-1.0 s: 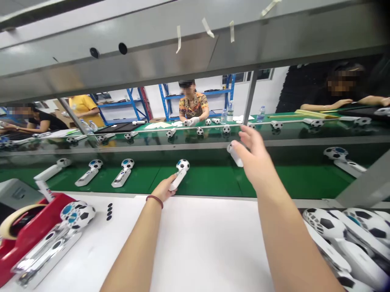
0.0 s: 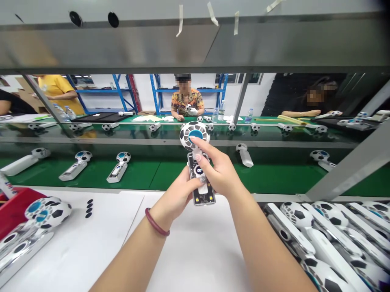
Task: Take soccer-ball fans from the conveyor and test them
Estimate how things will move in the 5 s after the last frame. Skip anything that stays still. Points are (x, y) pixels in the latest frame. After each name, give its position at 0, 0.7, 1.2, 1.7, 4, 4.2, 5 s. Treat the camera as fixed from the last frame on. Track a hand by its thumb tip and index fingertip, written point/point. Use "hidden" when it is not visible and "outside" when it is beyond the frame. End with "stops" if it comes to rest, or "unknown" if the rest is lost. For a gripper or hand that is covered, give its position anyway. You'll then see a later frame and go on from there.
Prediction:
soccer-ball handheld fan: (199, 162) (200, 163) (201, 162) (200, 164) (282, 166) stops
soccer-ball handheld fan: (119, 166) (119, 166) (119, 166) (119, 166) (119, 166) (119, 166) (163, 163)
soccer-ball handheld fan: (76, 165) (76, 165) (76, 165) (76, 165) (76, 165) (110, 161) (151, 157)
left hand: (208, 177)/(206, 157) (209, 180)/(208, 156) (210, 181)/(208, 157) (209, 190)/(207, 161) unknown
right hand: (198, 157)/(189, 140) (199, 158)/(191, 138) (201, 158)/(192, 137) (201, 159)/(192, 136) (220, 157)/(228, 150) (209, 156)/(213, 150) (173, 167)/(172, 171)

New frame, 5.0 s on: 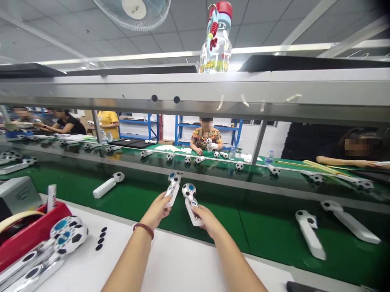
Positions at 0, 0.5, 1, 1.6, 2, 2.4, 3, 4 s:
soccer-ball handheld fan: (192, 204) (213, 226) (229, 246) (227, 235) (221, 231) (221, 233) (219, 234) (216, 232)
soccer-ball handheld fan: (172, 189) (177, 210) (190, 246) (192, 239) (196, 234) (198, 236) (199, 236) (202, 236)
left hand: (171, 194)/(173, 193) (173, 179)/(187, 190) (183, 203)/(197, 228) (191, 228)/(193, 231) (198, 245)/(195, 221) (198, 250)/(193, 221) stops
right hand: (192, 205)/(190, 209) (212, 184)/(208, 186) (225, 202)/(214, 207) (219, 222)/(213, 227) (213, 239)/(214, 227) (211, 241)/(212, 224) (210, 241)/(211, 224) (210, 246)/(212, 223)

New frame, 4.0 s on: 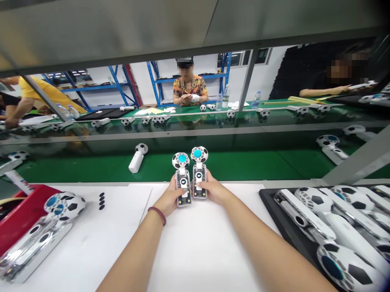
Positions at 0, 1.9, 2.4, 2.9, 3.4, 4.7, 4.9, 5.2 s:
soccer-ball handheld fan: (199, 173) hidden (218, 144) (256, 136) stops
soccer-ball handheld fan: (182, 178) hidden (134, 143) (144, 145) stops
soccer-ball handheld fan: (138, 157) (138, 157) (138, 157) (159, 148) (206, 120) (211, 142) (209, 138) (220, 137)

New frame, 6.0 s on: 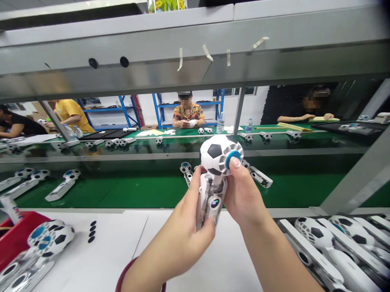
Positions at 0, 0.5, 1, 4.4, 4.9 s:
soccer-ball handheld fan: (215, 182) (191, 173) (191, 175) (260, 193) (260, 193)
left hand: (212, 212)/(198, 169) (199, 196)/(181, 159) (198, 197)/(186, 159) (150, 177)/(160, 204) (149, 179)/(162, 210)
right hand: (228, 156)/(210, 147) (193, 186)/(182, 165) (194, 188)/(183, 167) unknown

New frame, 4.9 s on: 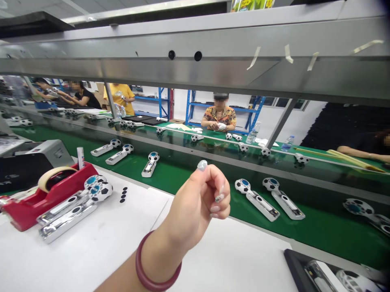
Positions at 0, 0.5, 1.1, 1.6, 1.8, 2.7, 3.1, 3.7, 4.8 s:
soccer-ball handheld fan: (150, 164) (150, 164) (150, 164) (150, 164) (150, 164) (181, 172) (196, 174) (224, 196) (224, 206)
left hand: (211, 161)/(219, 192) (248, 196)/(254, 183) (260, 204)/(260, 178) (257, 207)/(261, 181) (258, 206)/(261, 182) (180, 177)/(176, 181) (191, 180)/(193, 186) (213, 213)/(210, 201) (223, 217)/(222, 211)

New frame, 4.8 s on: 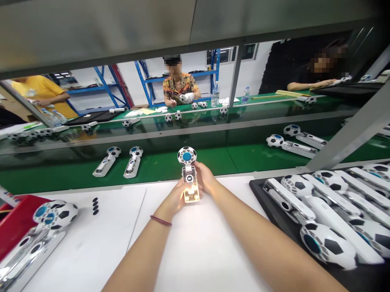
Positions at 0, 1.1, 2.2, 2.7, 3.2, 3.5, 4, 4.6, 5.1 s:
soccer-ball handheld fan: (190, 174) (191, 172) (193, 174) (212, 152) (238, 122) (224, 148) (233, 140) stops
soccer-ball handheld fan: (133, 162) (133, 162) (133, 162) (133, 162) (170, 158) (177, 156) (176, 152) (183, 156) (206, 148)
soccer-ball handheld fan: (107, 161) (107, 161) (107, 161) (107, 161) (107, 161) (107, 161) (154, 151) (164, 152) (191, 133)
left hand: (195, 183)/(195, 178) (197, 186)/(195, 175) (199, 187)/(197, 179) (182, 173)/(184, 171) (179, 172)/(179, 166) (185, 167)/(176, 160) (172, 164)/(167, 163) (174, 161)/(171, 164) (199, 164)/(192, 157)
right hand: (194, 162)/(190, 167) (195, 164)/(183, 172) (189, 169)/(185, 170) unknown

